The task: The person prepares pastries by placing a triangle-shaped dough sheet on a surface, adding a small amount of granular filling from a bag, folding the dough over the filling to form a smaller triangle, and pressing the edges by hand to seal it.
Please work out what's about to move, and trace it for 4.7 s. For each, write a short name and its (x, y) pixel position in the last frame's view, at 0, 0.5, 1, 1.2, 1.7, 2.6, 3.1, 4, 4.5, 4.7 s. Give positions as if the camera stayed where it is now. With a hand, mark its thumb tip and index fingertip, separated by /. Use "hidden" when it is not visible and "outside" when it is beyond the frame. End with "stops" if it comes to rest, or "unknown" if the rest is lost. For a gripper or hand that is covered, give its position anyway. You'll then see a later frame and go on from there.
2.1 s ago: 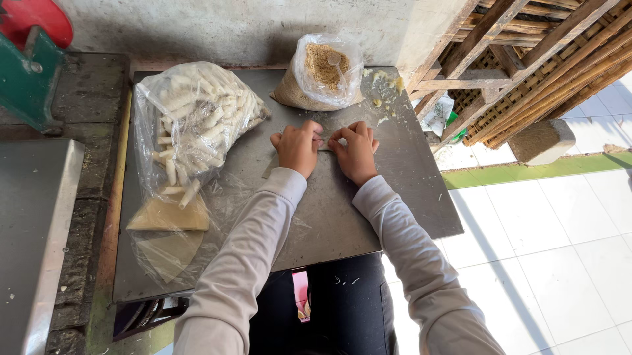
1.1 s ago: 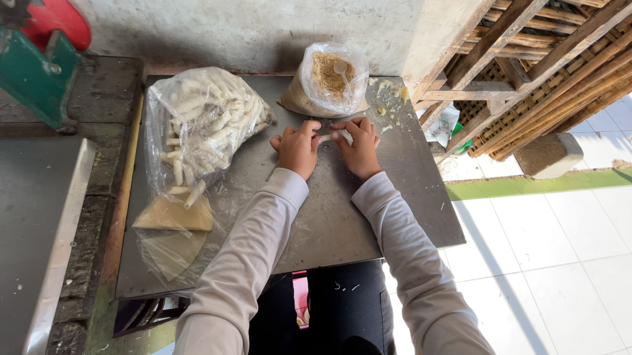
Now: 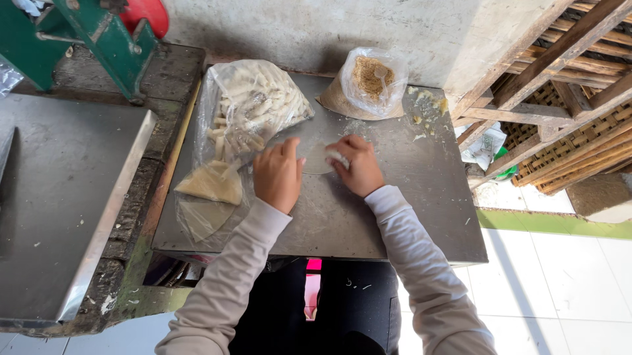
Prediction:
triangular dough sheet: (319, 160) (318, 154) (319, 158) (324, 160) (360, 153) (345, 161) (340, 161) (338, 157) (333, 156) (332, 154)
left hand: (304, 161)/(296, 141) (296, 159)/(296, 136) (307, 157)/(298, 139) (310, 157)/(306, 139) (350, 145)/(349, 124) (334, 161)/(331, 139) stops
right hand: (331, 162)/(330, 150) (373, 154)/(355, 139) (371, 156)/(351, 145) (374, 162)/(350, 151) (376, 153)/(360, 144) (370, 161)/(351, 151) (366, 159)/(349, 151) (378, 96)/(390, 90) (387, 72)/(388, 68) (389, 74)/(391, 69)

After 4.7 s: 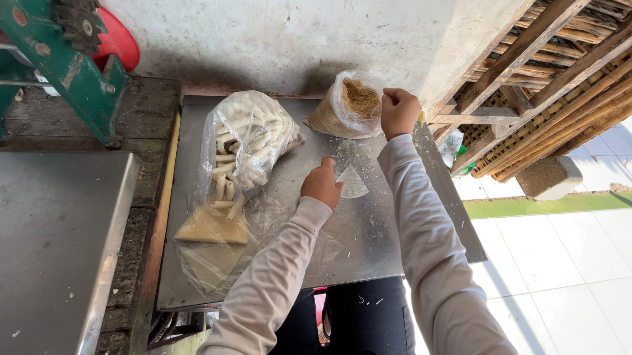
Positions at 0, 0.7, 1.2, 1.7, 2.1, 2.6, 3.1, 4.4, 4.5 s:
clear plastic spoon: (371, 91) (377, 99) (381, 176) (375, 186) (383, 190) (413, 124) (370, 104) stops
left hand: (342, 183)/(330, 163) (340, 186)/(332, 165) (338, 188)/(331, 169) (335, 186)/(333, 169) (342, 183)/(335, 169) (342, 187)/(338, 170) (347, 187)/(341, 170) stops
right hand: (384, 95)/(386, 90) (397, 108)/(395, 103) (408, 183)/(404, 179) (398, 189)/(394, 185) (409, 193)/(404, 188) (423, 136)/(427, 132) (382, 173)/(378, 167) (357, 189)/(357, 180) (358, 191)/(355, 183)

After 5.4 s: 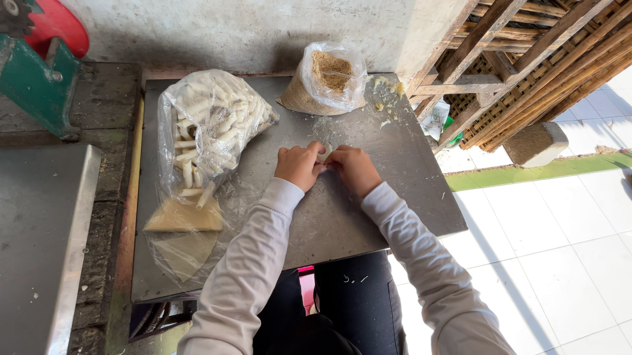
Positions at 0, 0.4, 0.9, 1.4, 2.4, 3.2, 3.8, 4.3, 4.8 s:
triangular dough sheet: (325, 158) (324, 157) (325, 156) (326, 161) (320, 147) (318, 143) (322, 141) (183, 168) hidden
left hand: (324, 167)/(322, 153) (321, 162)/(319, 145) (322, 159)/(325, 149) (322, 164)/(320, 147) (317, 145)/(316, 136) (318, 149)/(314, 135) (317, 138)/(316, 128) (191, 175)/(159, 170) (189, 137)/(163, 117)
right hand: (330, 167)/(327, 163) (330, 166)/(334, 158) (328, 164)/(333, 161) (330, 165)/(331, 158) (324, 147)/(328, 143) (324, 134)/(334, 133) (328, 148)/(331, 126) (326, 138)/(324, 126) (328, 140)/(326, 129)

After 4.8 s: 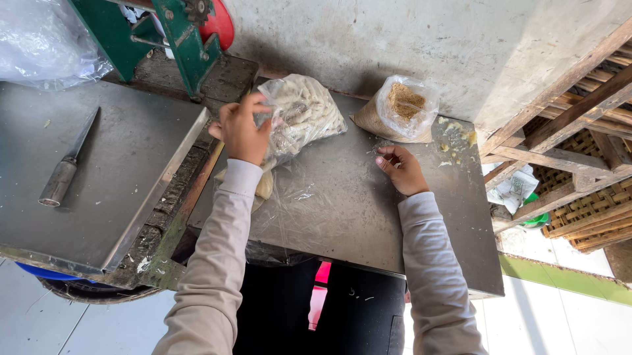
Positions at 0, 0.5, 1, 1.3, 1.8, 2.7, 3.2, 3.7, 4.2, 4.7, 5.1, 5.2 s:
triangular dough sheet: hidden hidden hidden hidden hidden hidden hidden (368, 201) (383, 138) (368, 185) (376, 195) (379, 191)
clear plastic bag of rolled pastries: (296, 113) (288, 116) (313, 82) (309, 97) (289, 120) stops
plastic bag of triangular dough sheets: (261, 191) (261, 191) (261, 191) (261, 191) (261, 191) (242, 195) (246, 193) (256, 180) stops
left hand: (272, 117)/(261, 97) (252, 156)/(245, 142) (275, 19)/outside (293, 52)/(287, 34) (270, 190)/(242, 168) (252, 226)/(246, 216) (250, 221)/(245, 208) (341, 217)/(342, 174) (381, 143)/(382, 138) (365, 188)/(370, 182) (369, 191)/(375, 184) (369, 184)/(373, 177)
right hand: (377, 161)/(379, 153) (376, 161)/(377, 154) (379, 162)/(380, 154) (377, 163)/(378, 156) (372, 164)/(373, 157) (284, 244)/(278, 237) (250, 223)/(251, 214) (383, 208)/(384, 202) (425, 166)/(403, 155) (405, 168)/(391, 160) (406, 174)/(391, 162) (409, 176)/(392, 164)

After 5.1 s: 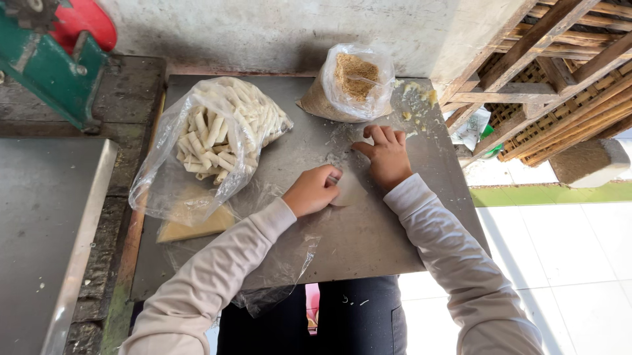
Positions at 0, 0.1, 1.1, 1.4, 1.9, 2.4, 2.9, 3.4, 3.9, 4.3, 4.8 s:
clear plastic spoon: (364, 81) (364, 81) (364, 81) (364, 81) (364, 81) (364, 81) (364, 81) (364, 81) (364, 81) (364, 81) (366, 63)
left hand: (336, 188)/(340, 176) (334, 182)/(337, 171) (334, 184)/(332, 168) stops
right hand: (372, 157)/(353, 147) (375, 158)/(354, 148) (380, 172)/(347, 165) (364, 168)/(345, 157) (434, 106)/(410, 93) (427, 108)/(408, 95) (370, 174)/(344, 162) (380, 170)/(352, 158) (374, 182)/(346, 170) (397, 106)/(406, 97) (382, 66)/(384, 62)

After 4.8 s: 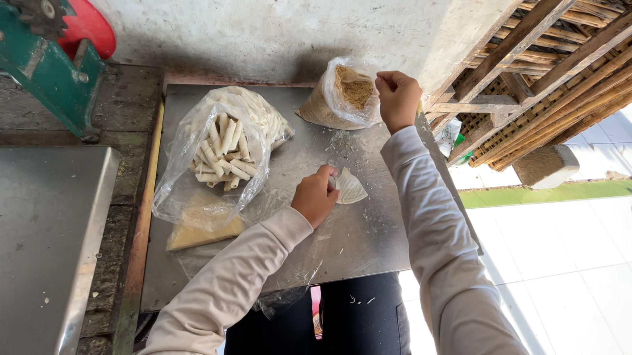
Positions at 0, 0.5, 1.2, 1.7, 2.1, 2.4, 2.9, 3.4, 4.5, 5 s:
clear plastic spoon: (363, 76) (367, 88) (392, 121) (368, 194) (368, 193) (372, 199) (378, 97) hidden hidden hidden
right hand: (378, 79)/(379, 75) (383, 89)/(382, 85) (419, 134)/(415, 130) (392, 196)/(388, 190) (393, 196)/(388, 191) (403, 206)/(396, 201) (396, 103)/(401, 95) (375, 195)/(375, 189) (354, 197)/(357, 192) (358, 201)/(349, 195)

